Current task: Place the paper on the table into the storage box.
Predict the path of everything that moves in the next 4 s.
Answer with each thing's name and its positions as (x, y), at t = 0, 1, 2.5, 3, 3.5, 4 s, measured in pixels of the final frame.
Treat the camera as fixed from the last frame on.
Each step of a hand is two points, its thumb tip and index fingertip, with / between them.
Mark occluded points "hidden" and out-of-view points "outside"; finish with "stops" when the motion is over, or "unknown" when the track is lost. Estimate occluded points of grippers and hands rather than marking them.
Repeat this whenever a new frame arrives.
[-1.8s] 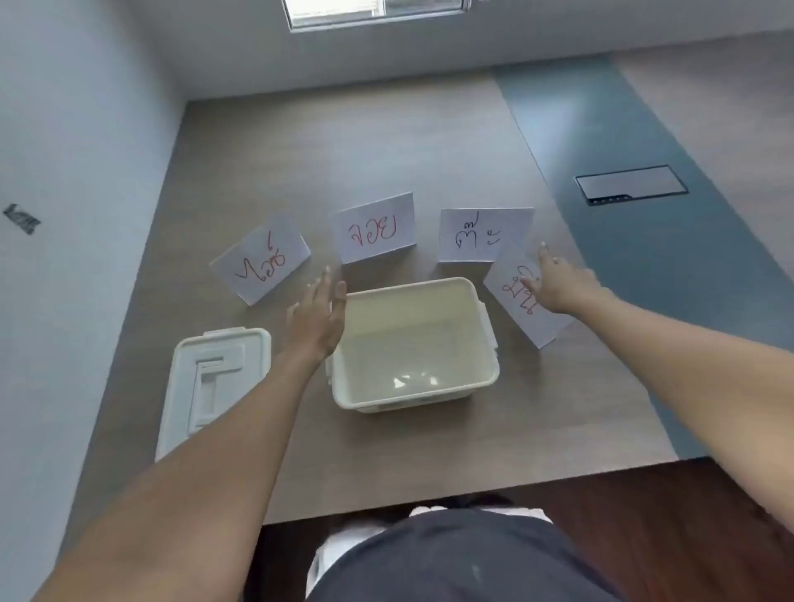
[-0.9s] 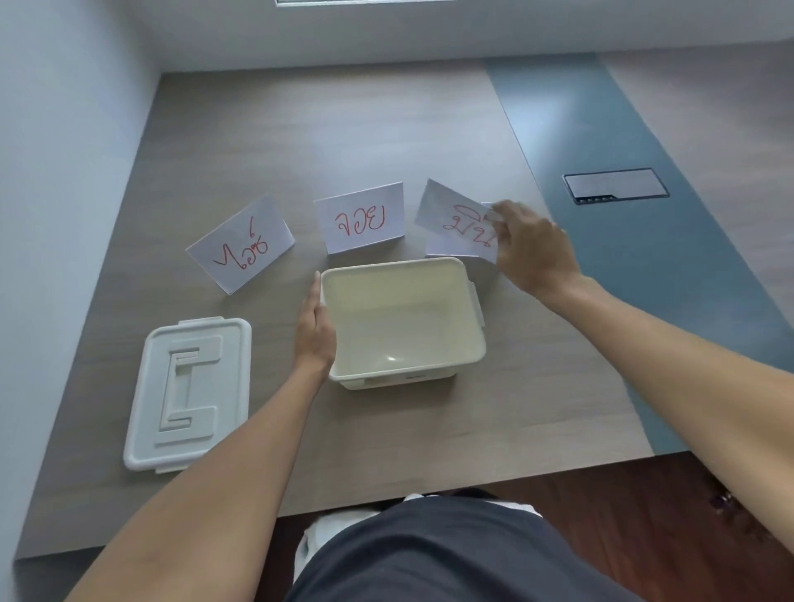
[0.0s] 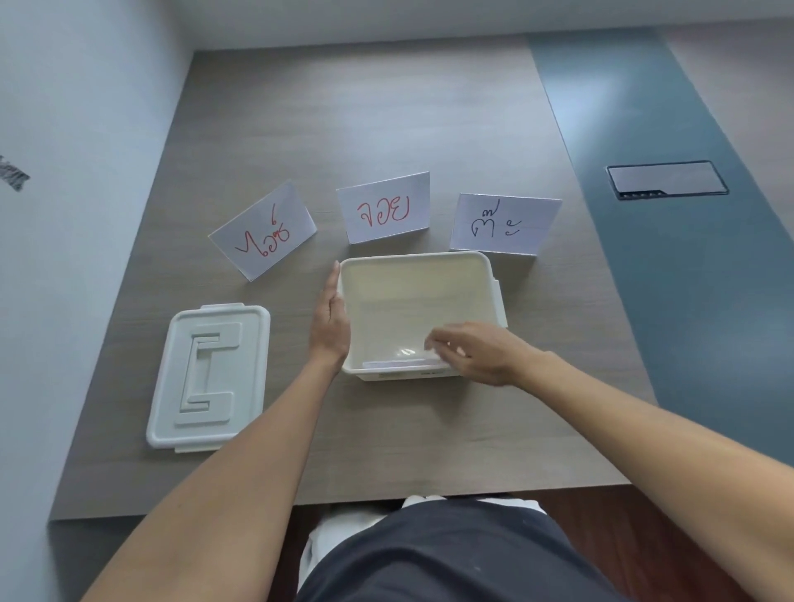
white paper card with dark writing (ต๊ะ): (504, 225) (485, 213) (429, 355) stops
white paper card with red writing (จอย): (386, 207) (386, 207) (386, 207) (390, 208) (394, 186) (420, 305)
left hand: (335, 297)/(338, 264) (336, 296)/(337, 265) (333, 241)/(334, 232) (346, 202)/(354, 198) (346, 176)/(348, 168) (367, 298)/(375, 285)
right hand: (435, 343)/(431, 348) (520, 203)/(502, 203) (495, 267)/(488, 258) (500, 267)/(480, 277) (500, 265)/(481, 283) (499, 266)/(476, 298)

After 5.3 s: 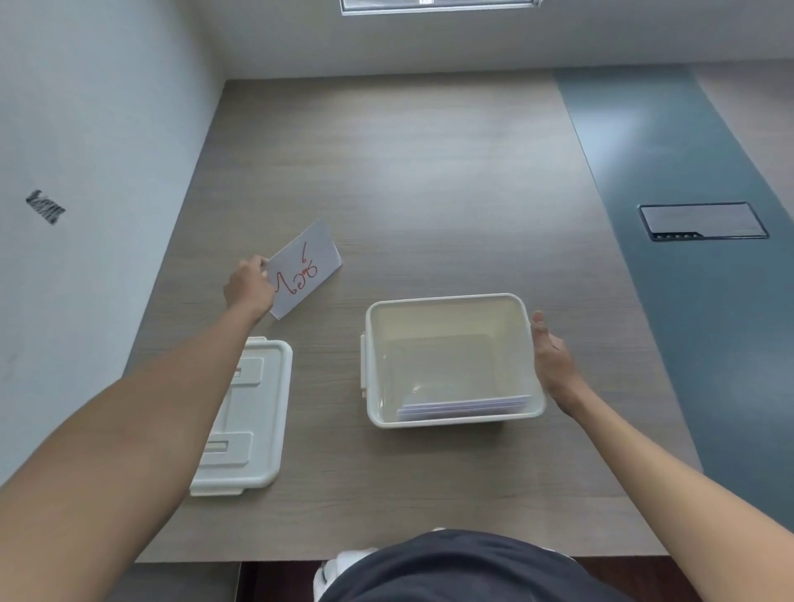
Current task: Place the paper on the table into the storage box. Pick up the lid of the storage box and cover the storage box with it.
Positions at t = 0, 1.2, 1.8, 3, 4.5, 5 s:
white paper card with red writing (ไอซ์): (299, 271) (450, 349) (465, 393) stops
white storage box lid with handle: (241, 416) (241, 416) (241, 416) (241, 416) (216, 396) (293, 322)
left hand: (260, 273)/(264, 266) (400, 339)/(411, 330) (424, 383)/(438, 380) (149, 407)/(104, 397) (160, 467)/(162, 462) (205, 367)/(207, 363)
right hand: (535, 314)/(505, 334) (534, 314)/(508, 345) (536, 314)/(505, 343) (278, 332)/(281, 299) (270, 327)/(271, 324) (361, 266)/(370, 263)

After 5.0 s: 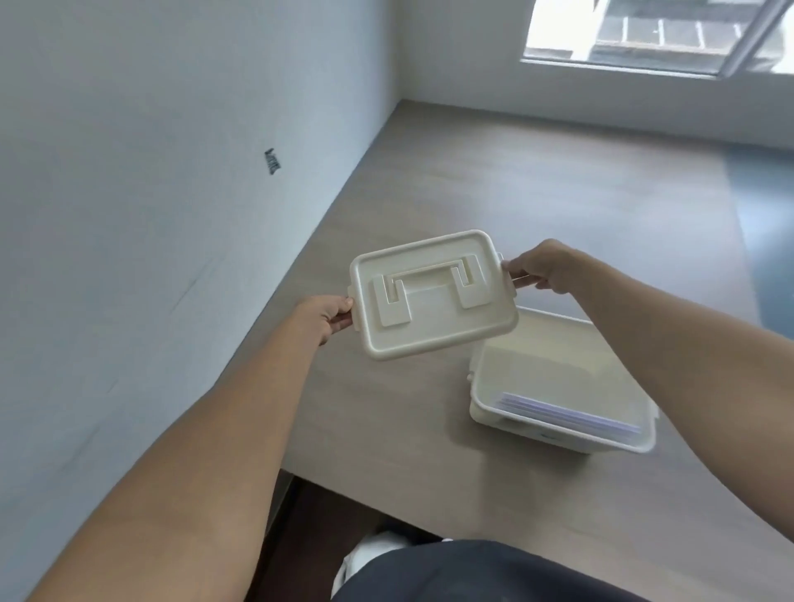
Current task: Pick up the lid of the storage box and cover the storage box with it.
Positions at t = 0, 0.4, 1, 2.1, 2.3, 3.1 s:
white storage box lid with handle: (433, 294) (531, 325) (566, 373) (567, 374) (569, 373) (565, 336)
cream plastic storage box: (562, 382) (562, 382) (562, 382) (562, 382) (562, 382) (536, 395)
left hand: (353, 308)/(358, 305) (438, 310)/(444, 309) (474, 345)/(476, 345) (481, 339)/(480, 343) (500, 342)/(485, 342) (498, 306)/(487, 297)
right hand: (502, 266)/(508, 267) (617, 323)/(624, 332) (659, 380)/(666, 390) (658, 388)/(646, 396) (646, 382)/(649, 399) (646, 343)/(650, 349)

